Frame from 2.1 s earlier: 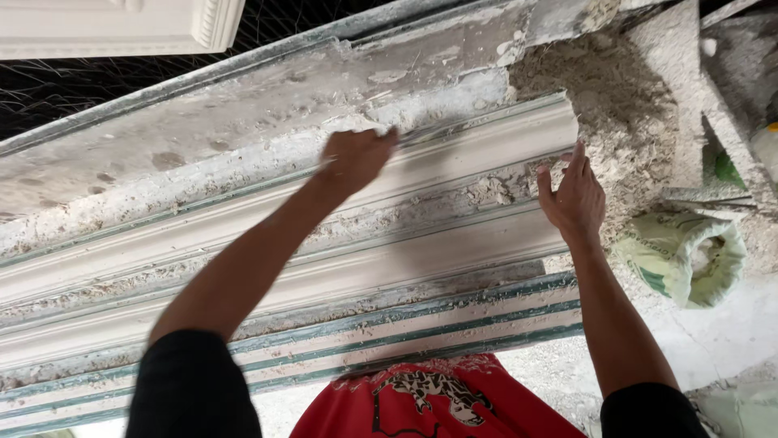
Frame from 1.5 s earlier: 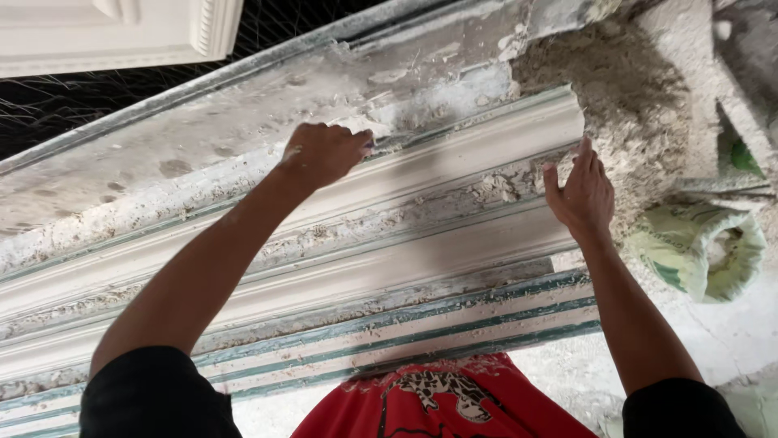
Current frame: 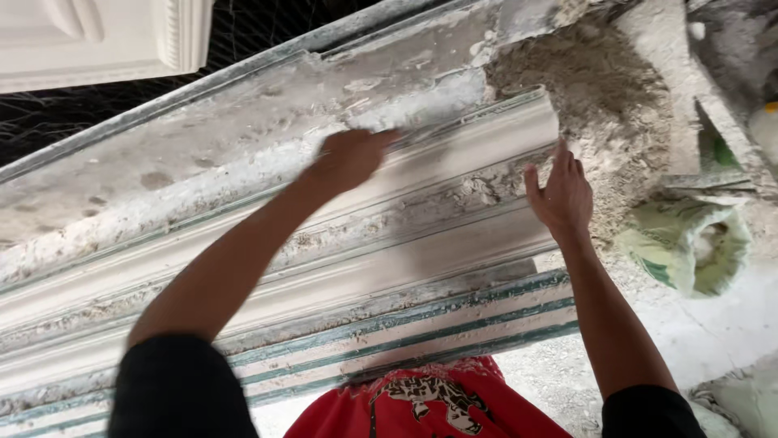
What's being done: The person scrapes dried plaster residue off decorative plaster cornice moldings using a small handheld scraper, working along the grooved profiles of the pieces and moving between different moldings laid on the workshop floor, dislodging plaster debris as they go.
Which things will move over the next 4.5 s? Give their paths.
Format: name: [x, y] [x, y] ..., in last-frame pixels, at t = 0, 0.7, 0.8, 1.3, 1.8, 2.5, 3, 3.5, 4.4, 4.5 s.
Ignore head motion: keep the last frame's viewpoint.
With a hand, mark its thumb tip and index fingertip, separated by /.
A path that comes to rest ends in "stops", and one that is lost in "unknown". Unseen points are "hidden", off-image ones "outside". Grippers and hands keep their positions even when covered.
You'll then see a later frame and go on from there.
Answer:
small metal scraper: [401, 134] [489, 95] [418, 123] [565, 101] [338, 194] [256, 399] [252, 392] [244, 373] outside outside
left hand: [383, 150]/[404, 134] [476, 110]/[487, 96] [413, 139]/[420, 124] [542, 110]/[532, 111] [342, 225]/[326, 206] [264, 393]/[255, 386] [248, 404]/[259, 389] [246, 376]/[252, 365] outside outside
right hand: [529, 167]/[564, 139] [532, 161]/[566, 130] [529, 164]/[566, 134] [525, 161]/[564, 132] [532, 150]/[565, 122] [296, 342]/[285, 332] [301, 367]/[294, 355] [289, 382]/[282, 374] [139, 425]/[148, 419] [95, 435]/[98, 427]

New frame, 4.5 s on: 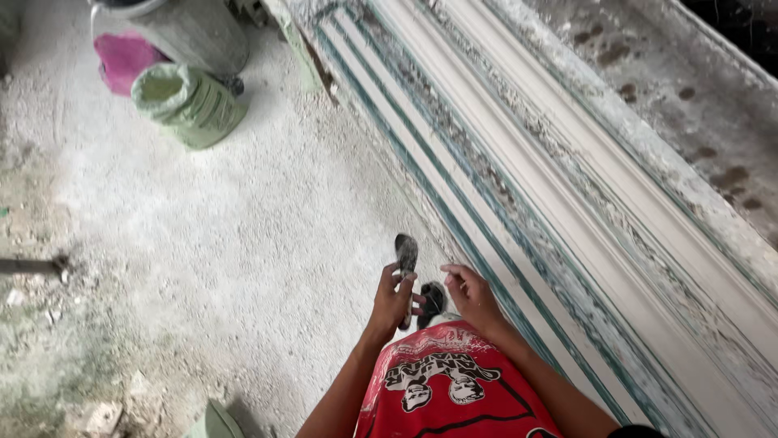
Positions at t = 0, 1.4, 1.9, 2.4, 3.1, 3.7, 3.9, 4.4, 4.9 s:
small metal scraper: [406, 265] [480, 82] [470, 79] [461, 73] [538, 185] [525, 160] [627, 264] [651, 286] [692, 329]
left hand: [411, 277]/[404, 267] [511, 107]/[483, 97] [482, 90]/[463, 69] [454, 91]/[455, 86] [505, 177]/[521, 185] [499, 157]/[510, 163] [589, 260]/[599, 262] [621, 277]/[630, 284] [666, 324]/[672, 327]
right hand: [449, 279]/[445, 270] [551, 182]/[575, 175] [549, 186]/[574, 176] [551, 202]/[573, 197] [583, 258]/[614, 289] [556, 263]/[611, 317] [551, 262]/[607, 306] [587, 419]/[611, 428] outside

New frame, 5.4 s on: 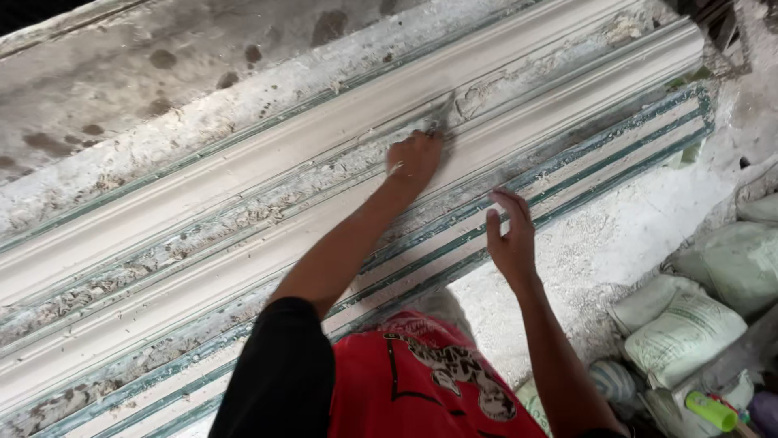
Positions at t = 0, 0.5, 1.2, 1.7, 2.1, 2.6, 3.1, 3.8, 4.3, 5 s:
small metal scraper: [439, 119] [462, 101] [412, 123] [409, 128] [417, 126] [451, 99] [486, 92] [587, 36] [615, 22] [499, 91]
long white plaster cornice molding: [182, 195] [182, 195] [182, 195] [182, 195] [214, 178] [218, 155] [269, 139] stops
left hand: [427, 150]/[430, 137] [444, 141]/[449, 128] [400, 151]/[407, 141] [419, 145]/[418, 136] [416, 151]/[421, 139] [434, 129]/[445, 111] [460, 120]/[476, 104] [556, 64]/[562, 50] [591, 46]/[596, 33] [490, 106]/[496, 85]
right hand: [489, 212]/[489, 197] [538, 165]/[534, 155] outside outside/[623, 1] outside outside [664, 32]/[654, 32] [669, 26]/[656, 27] [674, 21]/[662, 21] [659, 36]/[646, 36]

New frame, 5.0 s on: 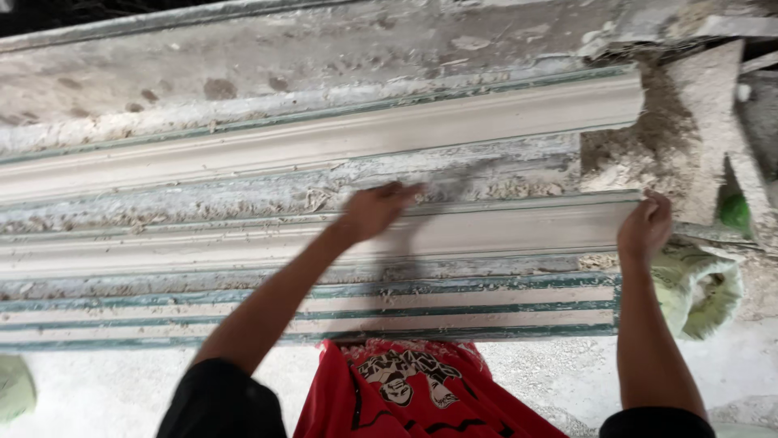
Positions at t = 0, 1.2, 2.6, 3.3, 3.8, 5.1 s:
small metal scraper: [423, 190] [387, 164] [559, 157] [561, 163] [469, 182] [193, 346]
left hand: [407, 202]/[423, 183] [364, 187]/[377, 177] [543, 178]/[546, 163] [566, 185]/[567, 170] [443, 212]/[458, 184] [211, 367]/[193, 352]
right hand: [656, 194]/[649, 185] [653, 197]/[648, 189] [646, 208]/[646, 196] [645, 211]/[647, 196] [647, 158]/[646, 154] [304, 266]/[311, 274]

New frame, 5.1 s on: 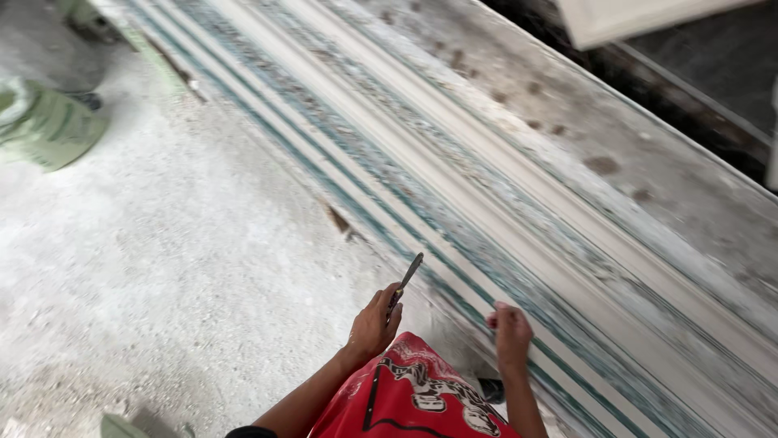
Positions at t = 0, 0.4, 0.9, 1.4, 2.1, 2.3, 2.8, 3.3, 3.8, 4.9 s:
small metal scraper: [405, 280] [283, 265] [232, 173] [281, 73] [303, 55] [273, 38] [259, 30] [268, 30] [245, 14] [249, 8]
left hand: [400, 307]/[397, 284] [292, 284]/[282, 272] [240, 180]/[238, 188] [263, 70]/[268, 72] [305, 77]/[307, 76] [277, 66]/[278, 60] [245, 39]/[253, 32] [227, 16]/[232, 10] [222, 6]/[227, 2] outside/[243, 2]
right hand: [502, 307]/[493, 316] [368, 258]/[369, 260] [285, 184]/[292, 185] [280, 85]/[291, 76] [297, 54]/[307, 53] [271, 40]/[280, 37] [257, 32]/[267, 31] [258, 24]/[272, 34] [235, 9]/[250, 22] [362, 137]/[377, 136]

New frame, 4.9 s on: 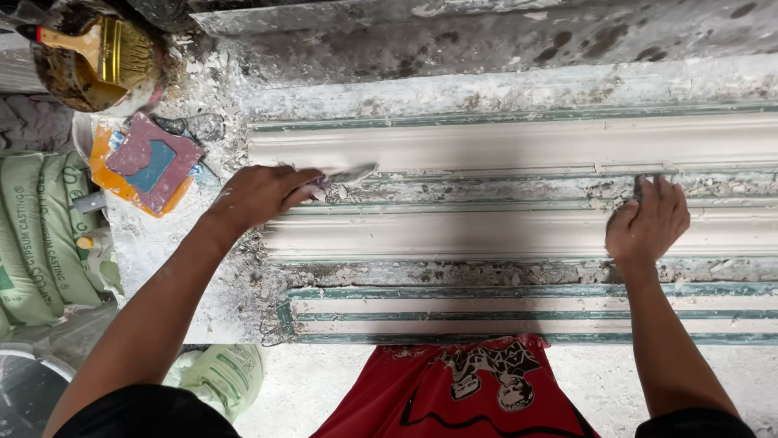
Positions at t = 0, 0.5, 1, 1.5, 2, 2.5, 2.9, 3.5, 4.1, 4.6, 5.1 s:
small metal scraper: [340, 179] [368, 174] [411, 172] [431, 169] [559, 163] [633, 158] [536, 153] [638, 156] [722, 154] [664, 147] outside
left hand: [313, 192]/[320, 176] [346, 185]/[364, 174] [393, 178]/[411, 169] [402, 176]/[422, 167] [524, 168]/[530, 167] [591, 160]/[598, 154] [533, 163]/[534, 148] [628, 161]/[613, 150] [686, 159]/[702, 150] [650, 157]/[655, 140] outside
right hand: [634, 204]/[642, 183] [627, 203]/[639, 183] [622, 208]/[636, 188] [617, 210]/[646, 185] [617, 205]/[654, 180] [602, 204]/[620, 193] [731, 197]/[750, 185] outside outside outside outside

